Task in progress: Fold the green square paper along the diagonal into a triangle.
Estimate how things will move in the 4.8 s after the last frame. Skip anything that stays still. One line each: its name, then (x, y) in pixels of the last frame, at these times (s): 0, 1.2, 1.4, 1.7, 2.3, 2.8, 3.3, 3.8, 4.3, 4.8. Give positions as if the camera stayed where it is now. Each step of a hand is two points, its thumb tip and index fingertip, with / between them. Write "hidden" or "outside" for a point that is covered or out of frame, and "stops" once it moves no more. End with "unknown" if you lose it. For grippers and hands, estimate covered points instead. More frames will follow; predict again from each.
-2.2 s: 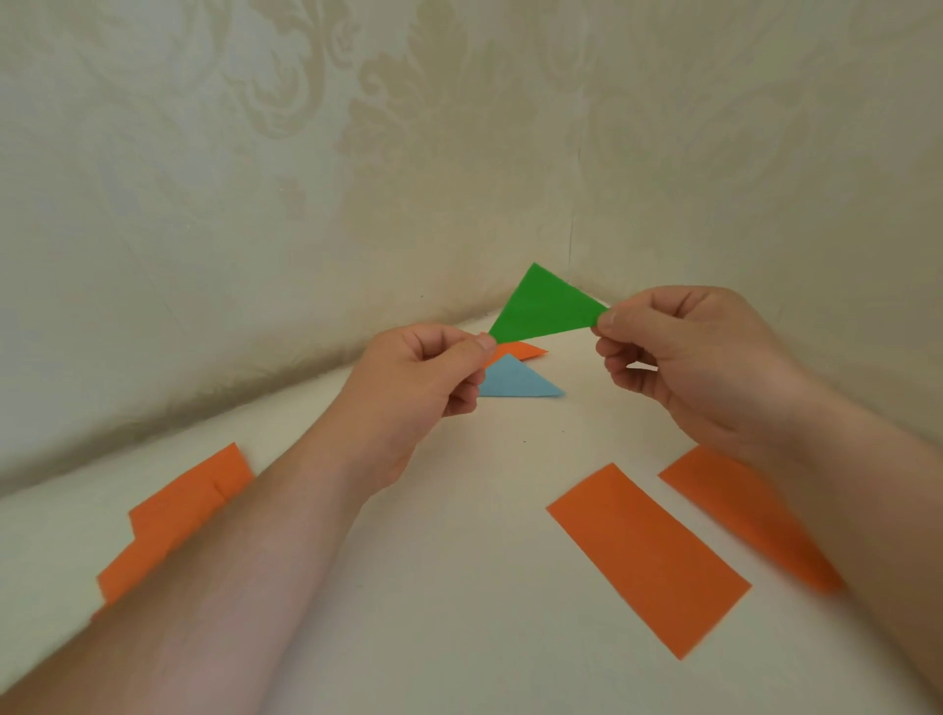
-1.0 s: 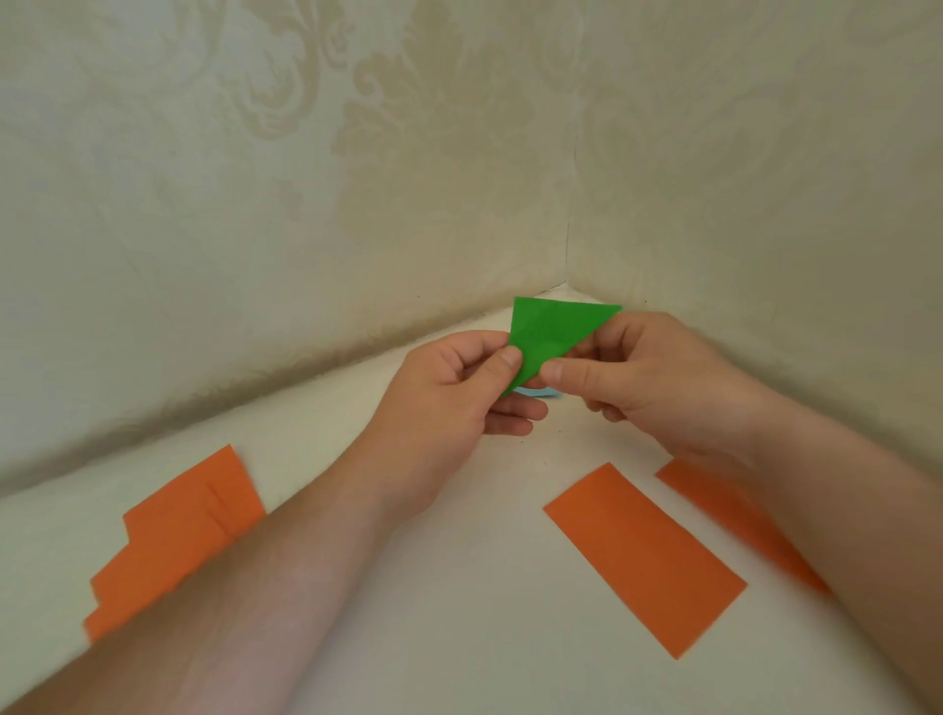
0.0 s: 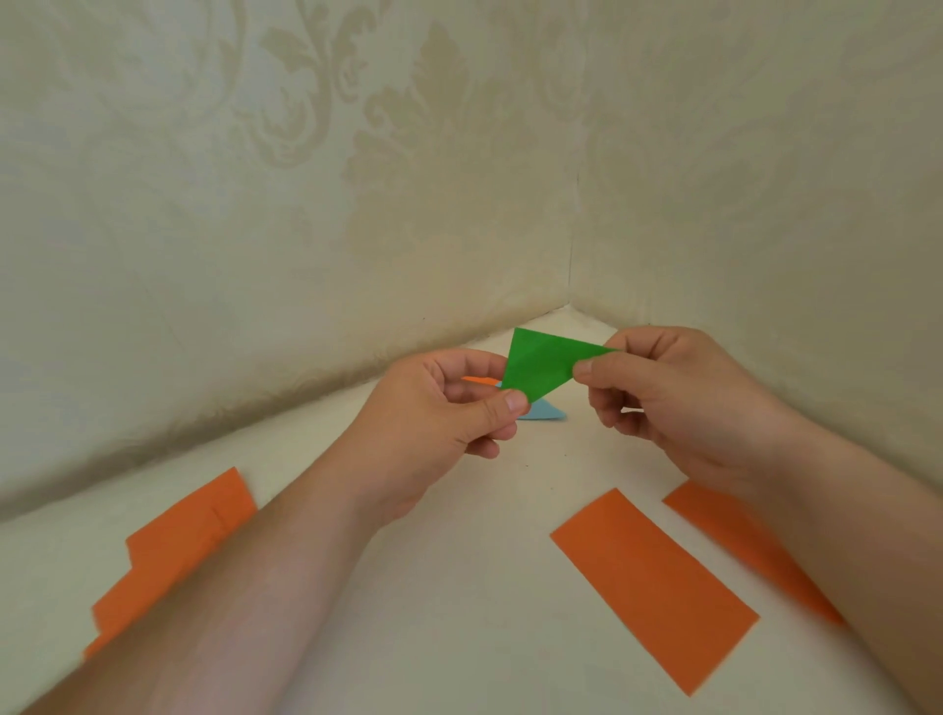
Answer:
green paper triangle: (542, 361) (575, 413) (581, 389) (565, 390) (523, 369) (559, 413) (550, 427) (571, 391) (572, 380) (579, 378)
blue paper triangle: (536, 410) (536, 410) (536, 410) (536, 410) (536, 410) (536, 410) (536, 410) (536, 410) (536, 410) (510, 411)
left hand: (523, 404)/(515, 377) (541, 401)/(548, 407) (521, 379)/(524, 384) (522, 379)/(533, 376) (469, 343)/(478, 354) (517, 383)/(549, 381) (525, 379)/(538, 382) (539, 395)/(540, 409) (540, 395)/(530, 349) (523, 410)/(540, 395)
right hand: (572, 372)/(600, 387) (561, 371)/(561, 376) (576, 353)/(576, 353) (557, 384)/(546, 369) (622, 352)/(620, 354) (561, 390)/(562, 399) (540, 372)/(540, 367) (570, 337)/(571, 345) (602, 327)/(606, 324) (615, 385)/(615, 367)

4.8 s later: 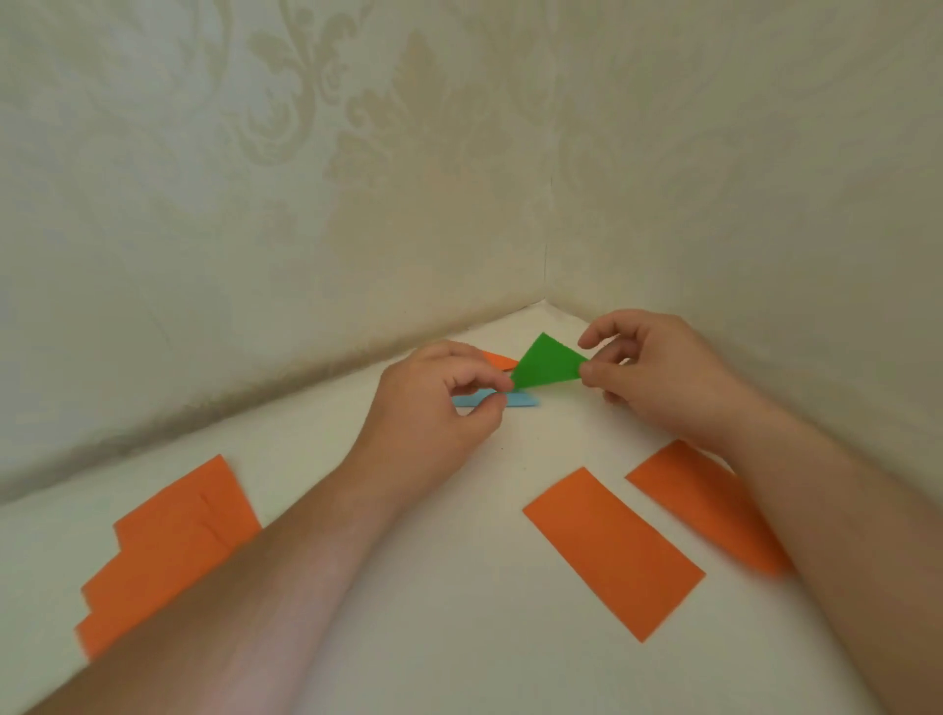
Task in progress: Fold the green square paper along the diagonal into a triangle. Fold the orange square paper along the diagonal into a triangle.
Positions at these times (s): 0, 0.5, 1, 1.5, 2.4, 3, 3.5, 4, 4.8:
green paper triangle: (548, 364) (570, 376) (573, 373) (565, 382) stops
orange paper sheet: (614, 550) (614, 550) (619, 550) (599, 537) (519, 370) (521, 358) (508, 367) (493, 356) (495, 385)
left hand: (498, 396)/(513, 382) (575, 467)/(572, 435) (591, 496)/(584, 439) (571, 515)/(566, 470) (513, 403)/(502, 344) (505, 409)/(501, 355) (494, 387)/(506, 363) (478, 353)/(490, 338) (482, 354)/(460, 295)
right hand: (584, 373)/(584, 357) (601, 373)/(601, 369) (584, 381)/(540, 371) (578, 359)/(549, 351) (537, 402)/(525, 375) (567, 338)/(559, 327) (577, 316)/(561, 278) (574, 352)/(547, 289) (524, 428)/(513, 395)

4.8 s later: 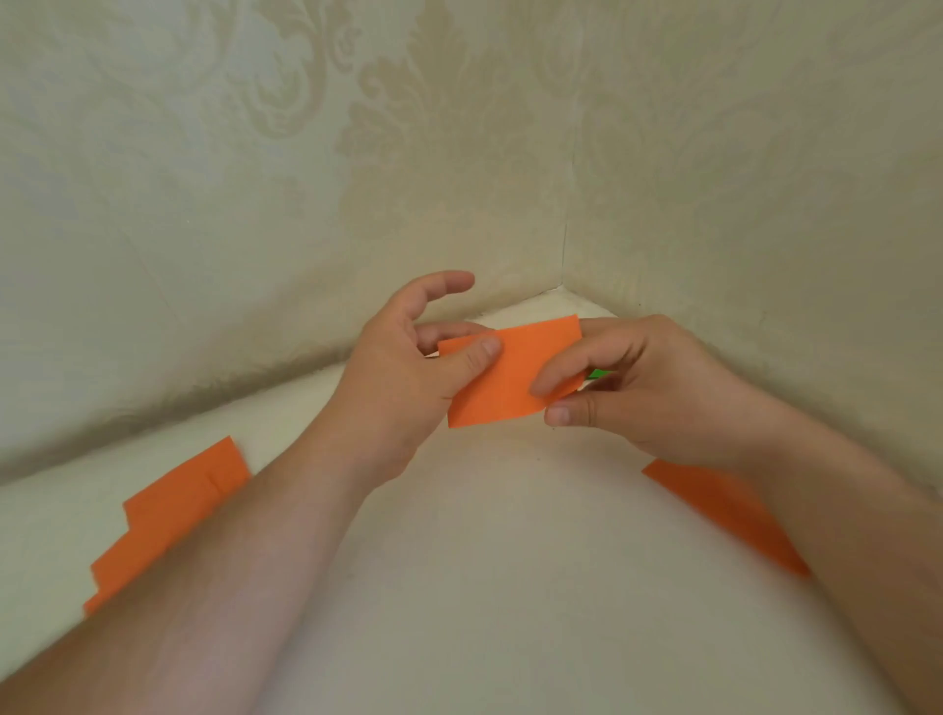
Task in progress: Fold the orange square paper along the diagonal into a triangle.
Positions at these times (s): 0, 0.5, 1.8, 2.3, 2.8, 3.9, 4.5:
orange paper sheet: (511, 372) (513, 370) (536, 375) (544, 373) (550, 375) (523, 361) (522, 370)
left hand: (497, 339)/(476, 277) (507, 335)/(486, 276) (536, 356)/(522, 331) (530, 361)/(535, 336) (542, 362)/(538, 339) (505, 332)/(508, 332) (513, 340)/(515, 342)
right hand: (540, 418)/(529, 383) (548, 396)/(541, 374) (544, 365)/(565, 284) (560, 345)/(573, 279) (563, 333)/(570, 284) (540, 353)/(554, 368) (548, 347)/(566, 367)

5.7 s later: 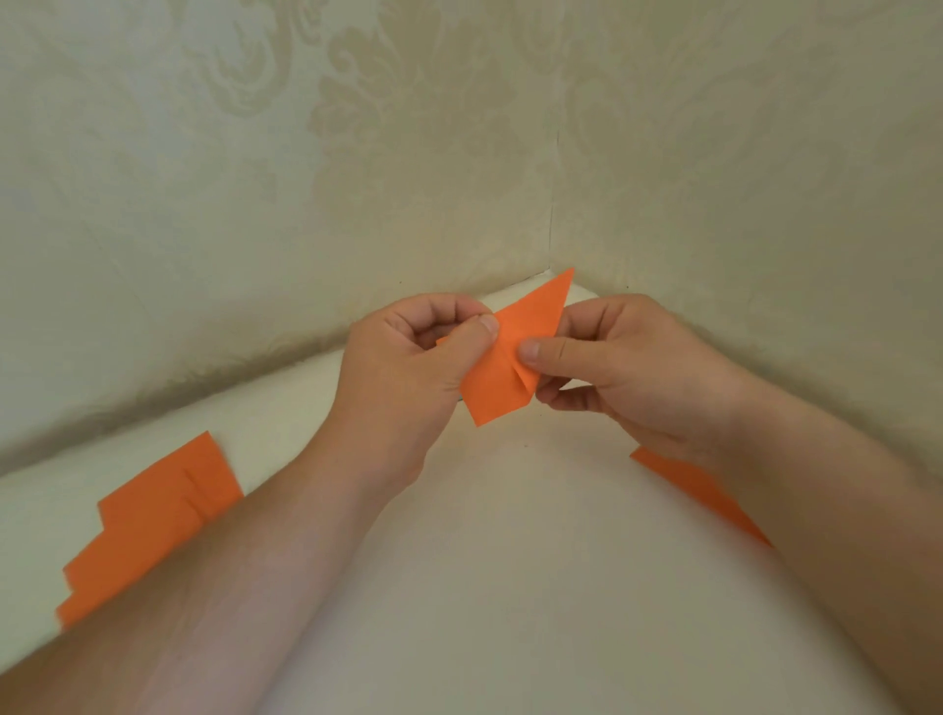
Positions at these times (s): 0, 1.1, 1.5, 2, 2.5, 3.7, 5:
orange paper sheet: (507, 354) (497, 350) (495, 286) (501, 300) (455, 290) (511, 326) (496, 310)
left hand: (488, 322)/(489, 322) (480, 309)/(479, 302) (511, 332)/(483, 294) (522, 355)/(497, 310) (462, 333)/(454, 302) (523, 360)/(526, 348) (548, 364)/(542, 326)
right hand: (520, 355)/(526, 373) (526, 345)/(552, 359) (525, 319)/(536, 334) (536, 358)/(535, 370) (574, 322)/(564, 318) (532, 360)/(559, 363) (581, 290)/(584, 271)

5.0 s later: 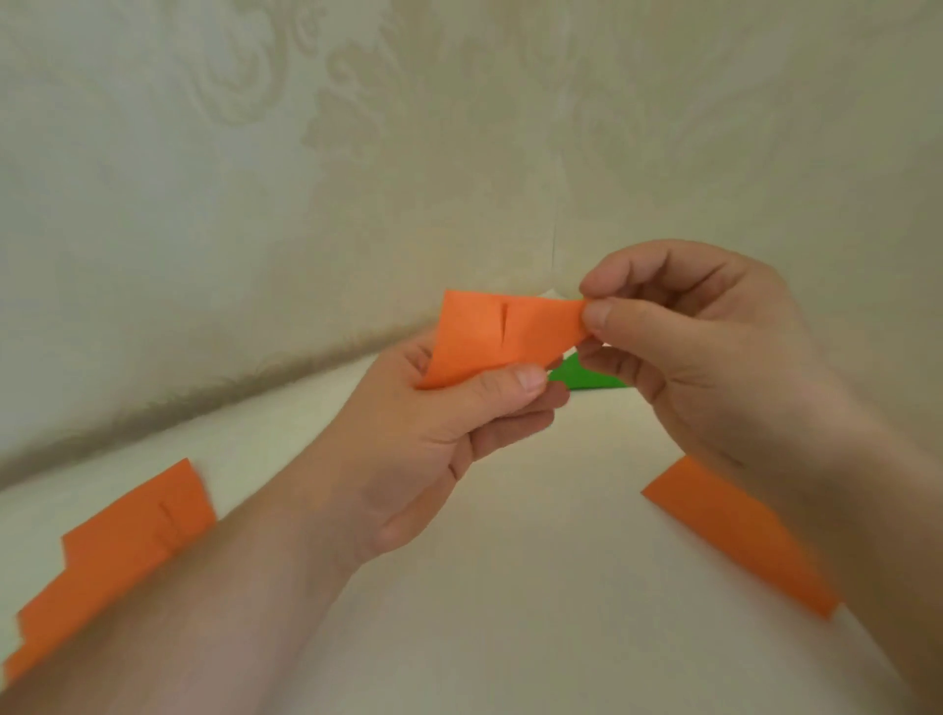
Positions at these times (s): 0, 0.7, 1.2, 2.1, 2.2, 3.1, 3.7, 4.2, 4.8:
orange paper sheet: (498, 335) (496, 417) (490, 415) (497, 421) (500, 419) (504, 421) (515, 434) (523, 431) (518, 423)
left hand: (554, 395)/(548, 352) (532, 380)/(519, 342) (514, 398)/(512, 351) (521, 388)/(516, 340) (524, 391)/(518, 346) (529, 385)/(528, 351) (533, 399)/(530, 370) (519, 370)/(536, 382) (517, 377)/(520, 366)
right hand: (591, 315)/(595, 295) (556, 345)/(544, 304) (575, 370)/(568, 361) (561, 368)/(558, 356) (545, 391)/(546, 359) (571, 344)/(566, 346) (567, 323)/(564, 349) (544, 351)/(553, 381) (530, 380)/(524, 391)

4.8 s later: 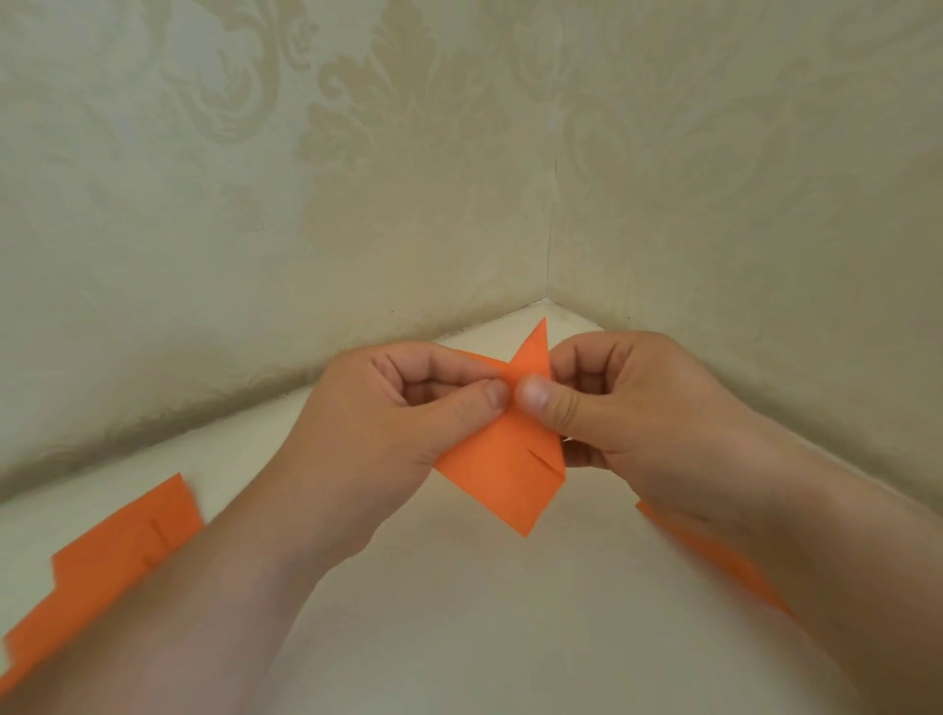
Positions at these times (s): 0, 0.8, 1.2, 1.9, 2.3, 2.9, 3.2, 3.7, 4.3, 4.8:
orange paper sheet: (511, 442) (501, 411) (511, 390) (518, 352) (517, 345) (532, 327) (530, 328) (529, 354) (517, 372) (515, 392)
left hand: (510, 396)/(513, 384) (484, 368)/(486, 369) (493, 386)/(496, 385) (495, 392)/(484, 341) (478, 366)/(484, 337) (498, 381)/(488, 349) (484, 361)/(485, 354) (491, 370)/(478, 345) (473, 351)/(479, 352) (480, 359)/(486, 366)
right hand: (522, 400)/(518, 409) (510, 404)/(530, 422) (527, 386)/(520, 398) (540, 381)/(531, 358) (538, 351)/(541, 344) (539, 368)/(536, 352) (540, 339)/(546, 370) (539, 351)/(584, 373) (518, 377)/(526, 369) (541, 359)/(537, 369)

